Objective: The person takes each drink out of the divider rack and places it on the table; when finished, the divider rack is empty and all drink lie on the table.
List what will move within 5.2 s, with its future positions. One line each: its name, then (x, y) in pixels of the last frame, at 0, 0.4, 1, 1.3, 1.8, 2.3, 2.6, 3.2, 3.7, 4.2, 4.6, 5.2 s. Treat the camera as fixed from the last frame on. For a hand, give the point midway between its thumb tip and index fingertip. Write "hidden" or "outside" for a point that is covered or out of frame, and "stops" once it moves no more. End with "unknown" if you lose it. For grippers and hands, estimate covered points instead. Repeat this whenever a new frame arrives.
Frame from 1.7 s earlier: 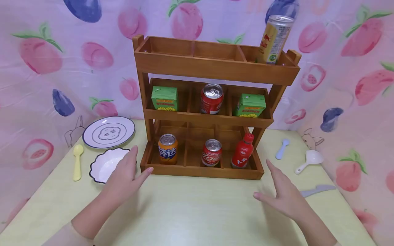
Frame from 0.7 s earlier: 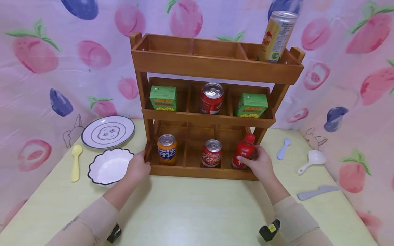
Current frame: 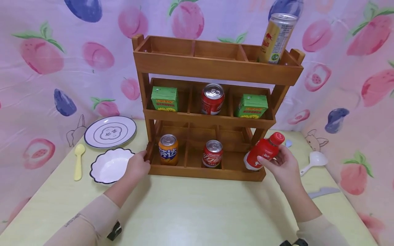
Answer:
red plastic bottle: (263, 152) (273, 176) (273, 189) stops
red cola can with yellow band: (212, 154) (212, 154) (212, 154) (212, 154) (212, 154) (213, 154) (213, 153) (227, 164) (234, 185) (236, 182) stops
right hand: (259, 147) (268, 169) (268, 181) (274, 170) (225, 150) (211, 150) (211, 150) (225, 156) (232, 175) (231, 160) (182, 148) (170, 145)

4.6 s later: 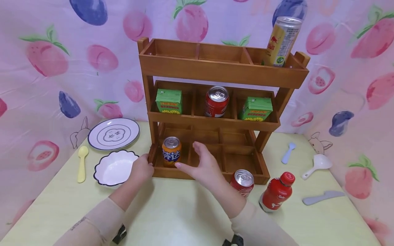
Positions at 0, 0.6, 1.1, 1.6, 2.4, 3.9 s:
orange Fanta can: (172, 151) (171, 150) (172, 150) (191, 157) (205, 185) (205, 182)
right hand: (186, 150) (173, 147) (175, 145) (193, 150) (205, 177) (257, 109)

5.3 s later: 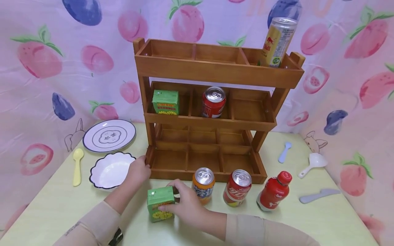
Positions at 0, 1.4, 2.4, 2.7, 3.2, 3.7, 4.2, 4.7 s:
green drink carton: (161, 204) (164, 194) stops
red cola can: (214, 103) (214, 101) (188, 202) (186, 216) (188, 213) stops
right hand: (165, 193) (210, 102) (187, 194) (185, 205) (185, 204) (184, 159) (175, 105) (169, 102)

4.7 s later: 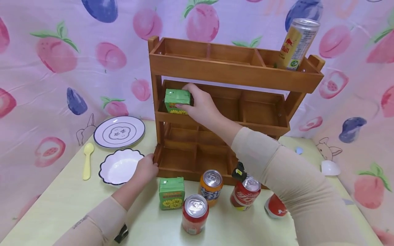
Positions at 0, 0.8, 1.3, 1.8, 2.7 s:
green drink carton: (177, 101) (224, 195) (227, 215) stops
right hand: (181, 101) (224, 181) (226, 202) (230, 201) unknown

